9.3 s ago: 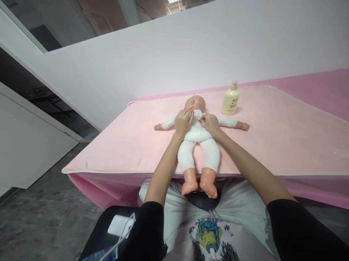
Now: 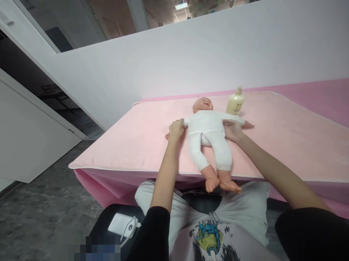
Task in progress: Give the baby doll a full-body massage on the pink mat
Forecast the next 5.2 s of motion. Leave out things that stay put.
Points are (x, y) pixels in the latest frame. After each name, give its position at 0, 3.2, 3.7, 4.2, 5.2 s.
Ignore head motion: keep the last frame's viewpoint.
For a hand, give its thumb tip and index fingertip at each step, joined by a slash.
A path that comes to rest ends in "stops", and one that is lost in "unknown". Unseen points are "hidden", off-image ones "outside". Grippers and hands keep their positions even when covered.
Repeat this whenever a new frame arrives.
left hand: (183, 125)/(184, 121) (199, 101)/(198, 98) (198, 101)/(198, 99) (197, 102)/(197, 99) (201, 110)/(193, 102)
right hand: (220, 119)/(215, 122) (206, 103)/(205, 103) (206, 102)/(204, 106) (207, 102)/(203, 105) (201, 111)/(204, 104)

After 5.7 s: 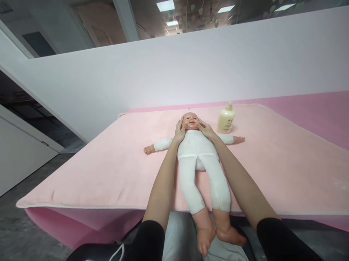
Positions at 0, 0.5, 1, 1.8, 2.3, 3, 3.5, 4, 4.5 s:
left hand: (187, 121)/(183, 116) (192, 126)/(183, 116) (185, 120)/(183, 117) (188, 122)/(185, 116) (192, 127)/(184, 116) (178, 125)/(180, 122) (187, 123)/(191, 122) (215, 105)/(233, 105) (227, 117)/(226, 121)
right hand: (195, 122)/(196, 117) (192, 126)/(196, 117) (195, 122)/(197, 117) (196, 122)/(196, 117) (191, 127)/(198, 116) (204, 122)/(199, 124) (228, 103)/(221, 104) (235, 96)/(230, 94) (228, 100)/(222, 102)

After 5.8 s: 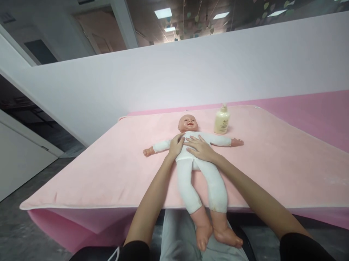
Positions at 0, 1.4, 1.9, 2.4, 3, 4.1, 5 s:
left hand: (184, 137)/(186, 133) (196, 142)/(194, 134) (184, 136)/(183, 134) (185, 138)/(186, 134) (202, 149)/(206, 151) (184, 143)/(192, 134) (193, 142)/(197, 136)
right hand: (187, 149)/(182, 144) (198, 137)/(195, 136) (188, 148)/(185, 151) (193, 143)/(191, 138) (201, 136)/(197, 133) (190, 146)/(187, 141) (199, 148)/(195, 150)

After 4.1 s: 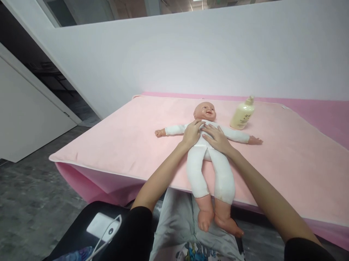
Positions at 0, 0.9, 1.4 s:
left hand: (196, 131)/(206, 123) (207, 131)/(211, 126) (191, 125)/(189, 128)
right hand: (203, 135)/(200, 130) (213, 138)/(208, 139) (215, 129)/(214, 126)

